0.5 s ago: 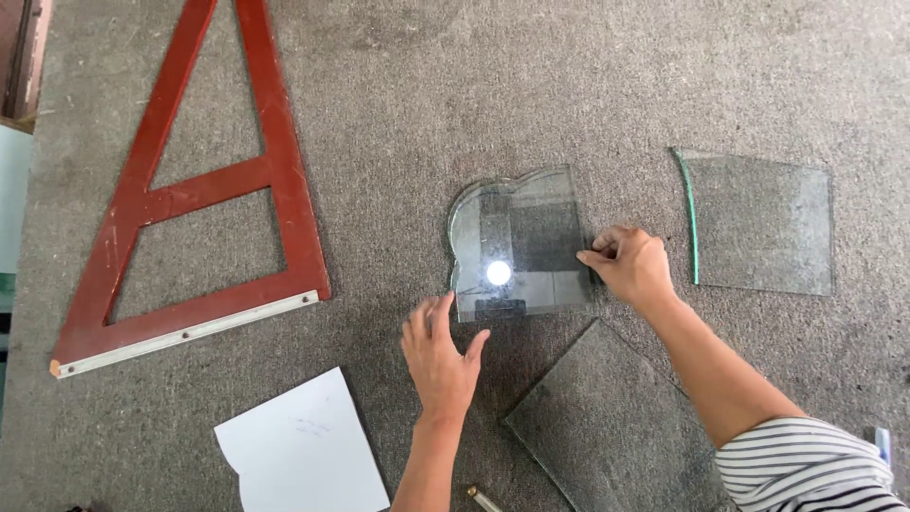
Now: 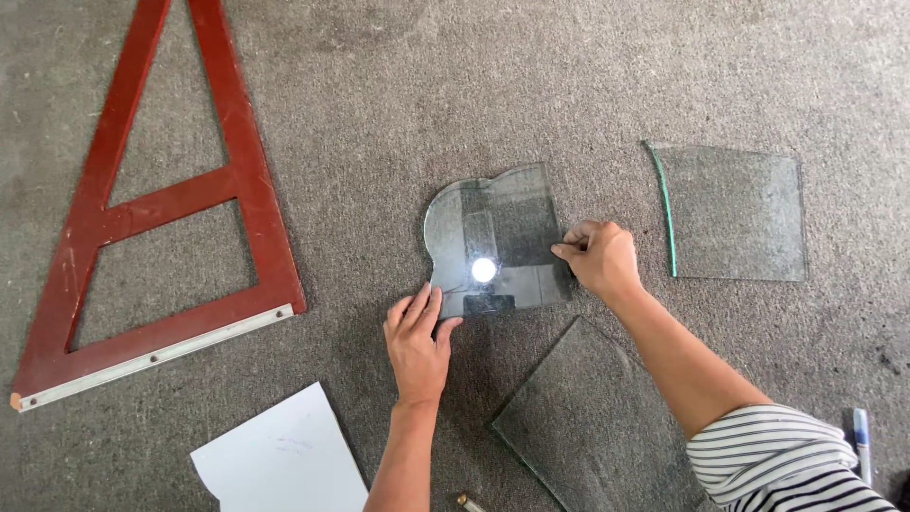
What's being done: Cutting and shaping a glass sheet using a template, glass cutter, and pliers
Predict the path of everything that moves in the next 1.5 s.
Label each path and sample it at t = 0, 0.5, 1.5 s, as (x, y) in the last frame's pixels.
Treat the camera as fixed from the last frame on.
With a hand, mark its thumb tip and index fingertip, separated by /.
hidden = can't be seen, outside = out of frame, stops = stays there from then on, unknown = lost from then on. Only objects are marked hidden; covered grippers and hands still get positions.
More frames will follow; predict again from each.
left hand: (461, 318)/(439, 290) (460, 315)/(432, 282) (462, 326)/(399, 282)

